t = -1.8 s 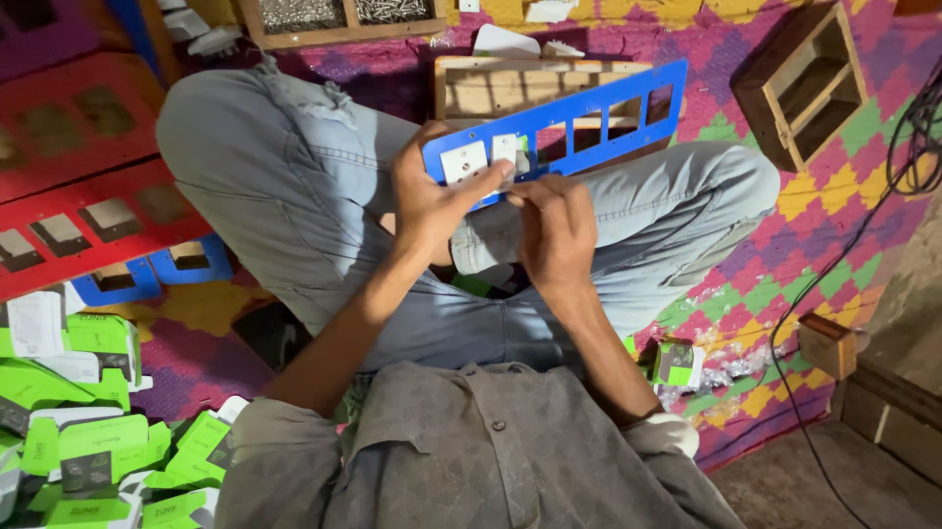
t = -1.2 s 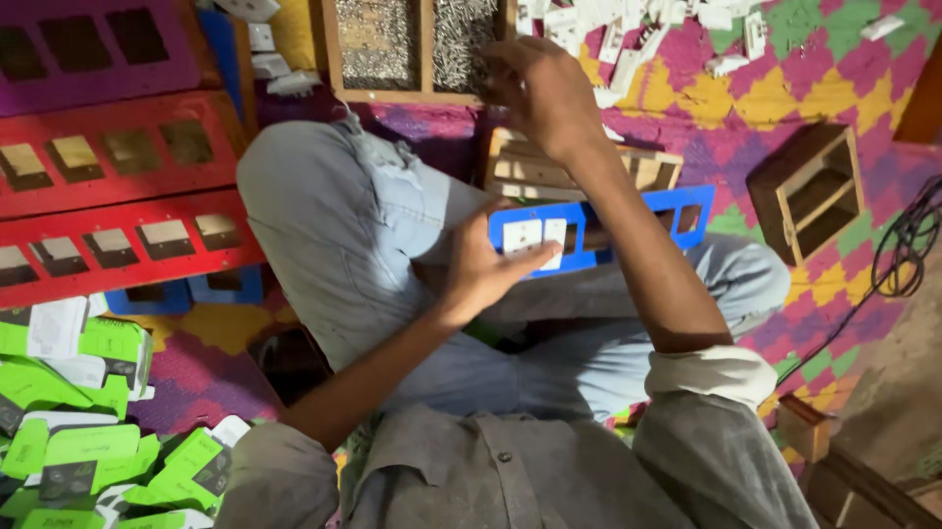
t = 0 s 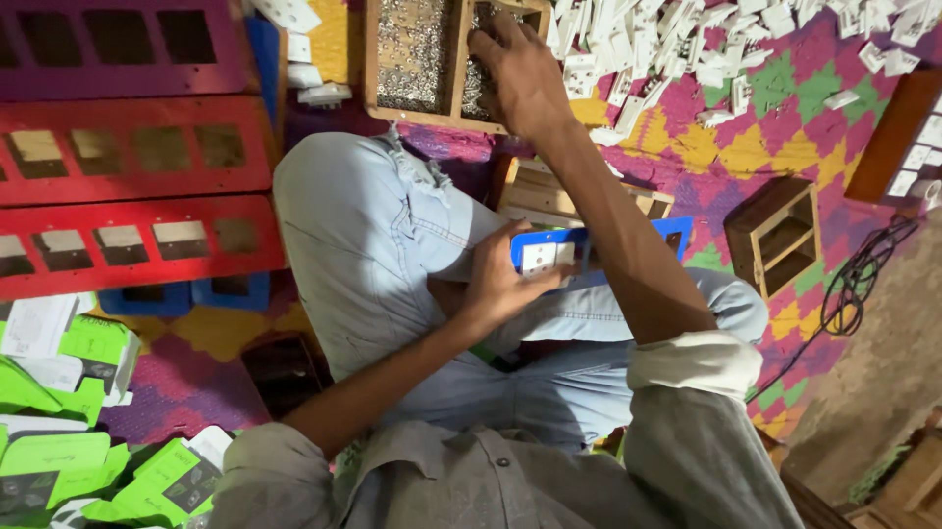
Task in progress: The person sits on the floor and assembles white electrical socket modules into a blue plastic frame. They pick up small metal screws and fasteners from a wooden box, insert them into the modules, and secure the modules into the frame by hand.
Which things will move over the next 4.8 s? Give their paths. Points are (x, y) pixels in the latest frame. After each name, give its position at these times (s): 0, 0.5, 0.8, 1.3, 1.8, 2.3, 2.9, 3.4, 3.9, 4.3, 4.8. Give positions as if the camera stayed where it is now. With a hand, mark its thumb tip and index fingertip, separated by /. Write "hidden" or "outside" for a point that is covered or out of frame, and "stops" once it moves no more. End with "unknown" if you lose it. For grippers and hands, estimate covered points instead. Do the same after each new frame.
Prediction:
blue plastic frame with white sockets: (589, 248) (606, 254) (607, 254) (588, 256) (584, 260) (586, 259) (600, 258) stops
right hand: (492, 93)/(474, 42) (495, 55)/(479, 38) (523, 44)/(507, 13) (498, 111)/(490, 7) (482, 100)/(474, 22) (491, 59)/(462, 23) (522, 47)/(512, 25) (519, 72)/(515, 64) (523, 93)/(509, 77) (524, 99)/(494, 69) (526, 83)/(499, 68)

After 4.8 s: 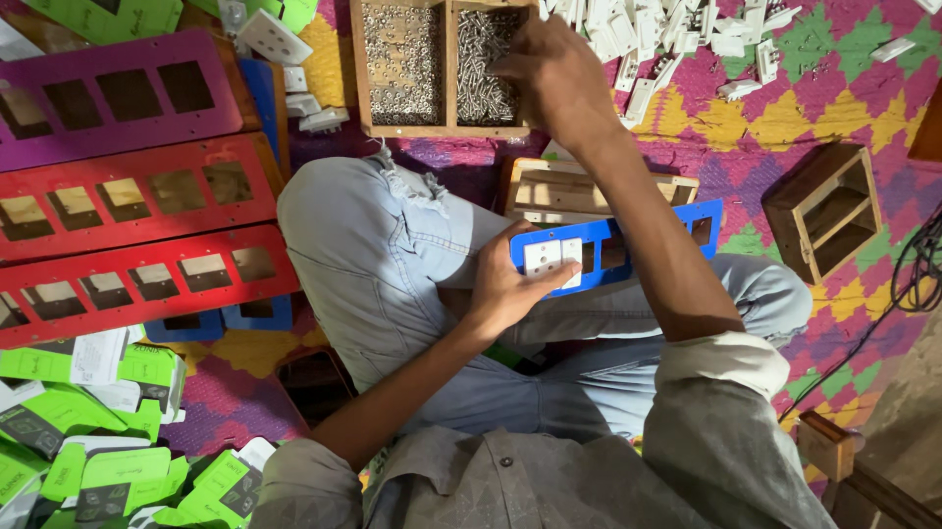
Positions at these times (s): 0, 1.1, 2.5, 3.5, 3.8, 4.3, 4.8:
blue plastic frame with white sockets: (611, 250) (604, 249) (642, 236) (614, 241) (612, 246) (615, 250) (630, 261)
left hand: (575, 266)/(554, 249) (575, 265)/(553, 248) (580, 276)/(559, 254) (580, 278)/(556, 260) (579, 280)/(558, 264) stops
right hand: (522, 79)/(491, 68) (481, 104)/(480, 87) (596, 269)/(607, 262) (581, 262)/(587, 258) (582, 263)/(589, 257) (580, 259)/(590, 241) (574, 267)/(583, 249)

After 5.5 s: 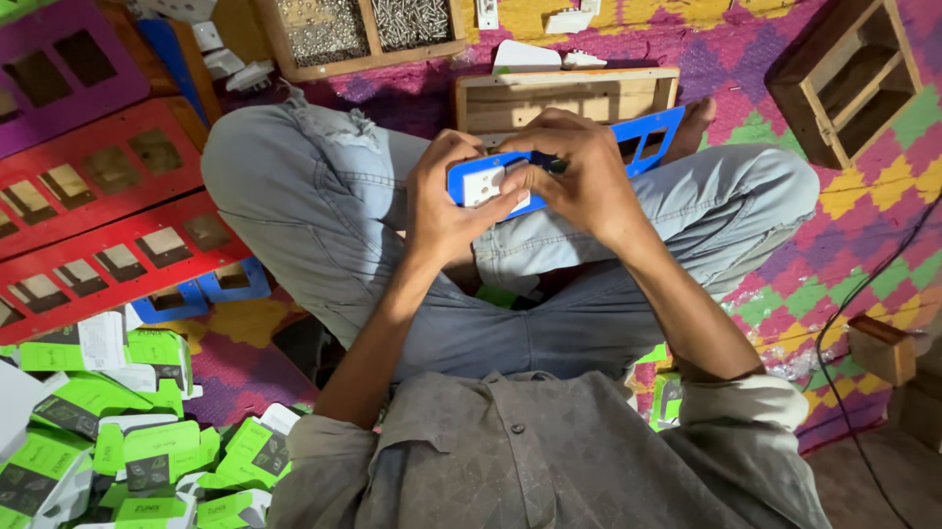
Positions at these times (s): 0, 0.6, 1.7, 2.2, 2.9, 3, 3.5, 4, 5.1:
blue plastic frame with white sockets: (565, 162) (557, 163) (623, 216) (641, 256) (189, 39) (102, 69) outside outside (80, 7)
left hand: (524, 194)/(479, 170) (518, 195)/(481, 169) (532, 254)/(532, 181) (544, 283)/(540, 218) (223, 178)/(311, 81) (159, 182)/(236, 75) (110, 153)/(210, 68) (137, 153)/(248, 71) (150, 146)/(236, 51)
right hand: (509, 179)/(506, 147) (499, 177)/(498, 152) (606, 264)/(609, 168) (620, 307)/(630, 204) (545, 166)/(549, 151) (474, 146)/(471, 131) (306, 7)/outside (325, 2)/outside outside

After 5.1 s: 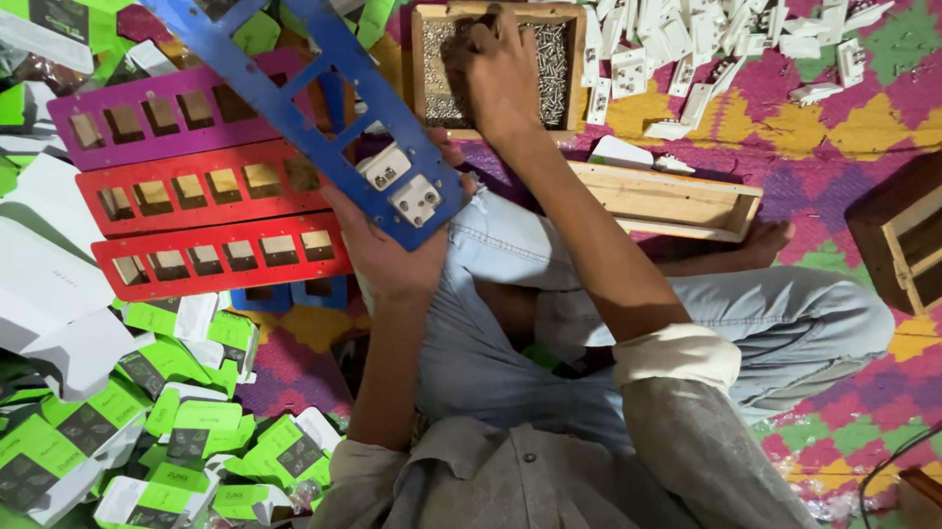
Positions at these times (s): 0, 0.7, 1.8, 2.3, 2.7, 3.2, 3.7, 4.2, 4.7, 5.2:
blue plastic frame with white sockets: (302, 81) (462, 128) (637, 233) (642, 243) (630, 240) (638, 246) (643, 235) (648, 245) (657, 237) (645, 226)
left hand: (315, 190)/(398, 126) (437, 229)/(508, 202) (565, 309)/(619, 299) (570, 318)/(624, 307) (570, 325)/(612, 312) (574, 324)/(623, 313) (563, 329)/(581, 295) (586, 345)/(604, 302) (586, 335)/(611, 293) (568, 314)/(599, 299)
right hand: (467, 73)/(453, 61) (579, 202)/(590, 197) (654, 337)/(674, 327) (652, 346)/(677, 340) (636, 390)/(668, 336) (637, 391)/(667, 343) (665, 349)/(683, 347) (640, 327)/(660, 325) (650, 322)/(667, 329) (651, 326)/(661, 330)

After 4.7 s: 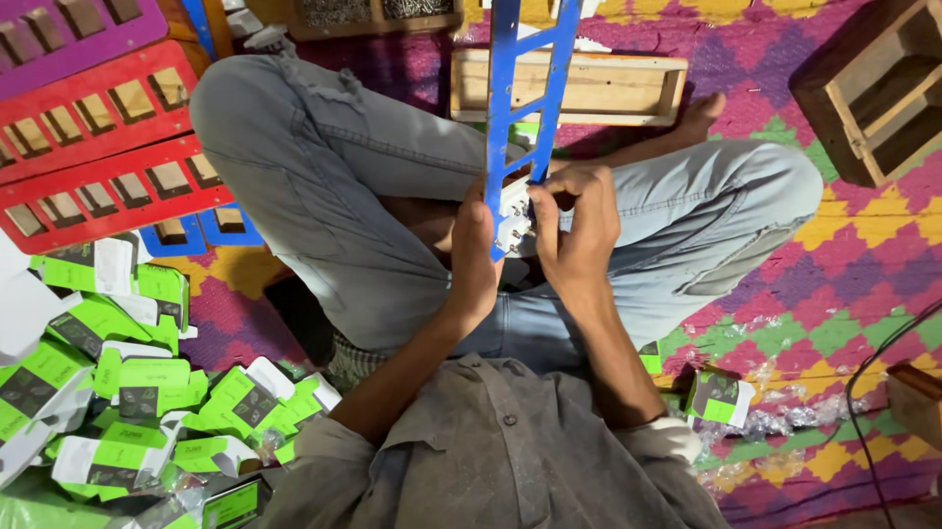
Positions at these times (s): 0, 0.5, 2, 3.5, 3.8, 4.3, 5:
blue plastic frame with white sockets: (530, 88) (521, 82) (265, 26) outside outside (409, 25) (521, 96)
left hand: (472, 208)/(509, 171) (467, 200)/(505, 186) (259, 146)/(331, 86) (151, 61)/(233, 5) (186, 83)/(267, 19) (394, 160)/(453, 134) (465, 191)/(515, 179)
right hand: (537, 185)/(553, 188) (537, 188)/(543, 187) (437, 62)/(442, 59) outside (380, 10)/outside (530, 151)/(526, 140) (551, 213)/(563, 197)

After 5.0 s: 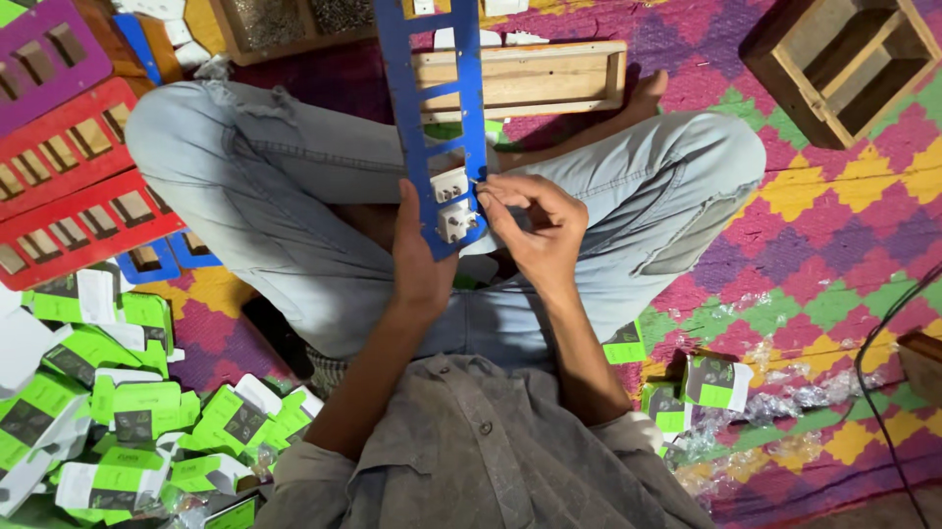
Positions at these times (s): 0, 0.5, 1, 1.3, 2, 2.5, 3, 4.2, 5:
blue plastic frame with white sockets: (439, 88) (443, 93) (436, 66) (444, 60) (448, 79) (442, 78) (438, 72) (457, 70) (490, 77)
left hand: (401, 188)/(451, 171) (402, 188)/(455, 174) (406, 197)/(447, 179) (416, 172)/(452, 154) (410, 187)/(463, 168) (403, 170)/(459, 155) (412, 176)/(455, 159) (410, 190)/(451, 161) (428, 216)/(457, 173)
right hand: (485, 200)/(493, 183) (483, 196)/(490, 176) (482, 197)/(488, 183) (482, 177)/(493, 169) (490, 228)/(502, 182) (474, 232)/(494, 191) (468, 213)/(489, 166) (474, 180)/(480, 167) (500, 158)/(492, 181)

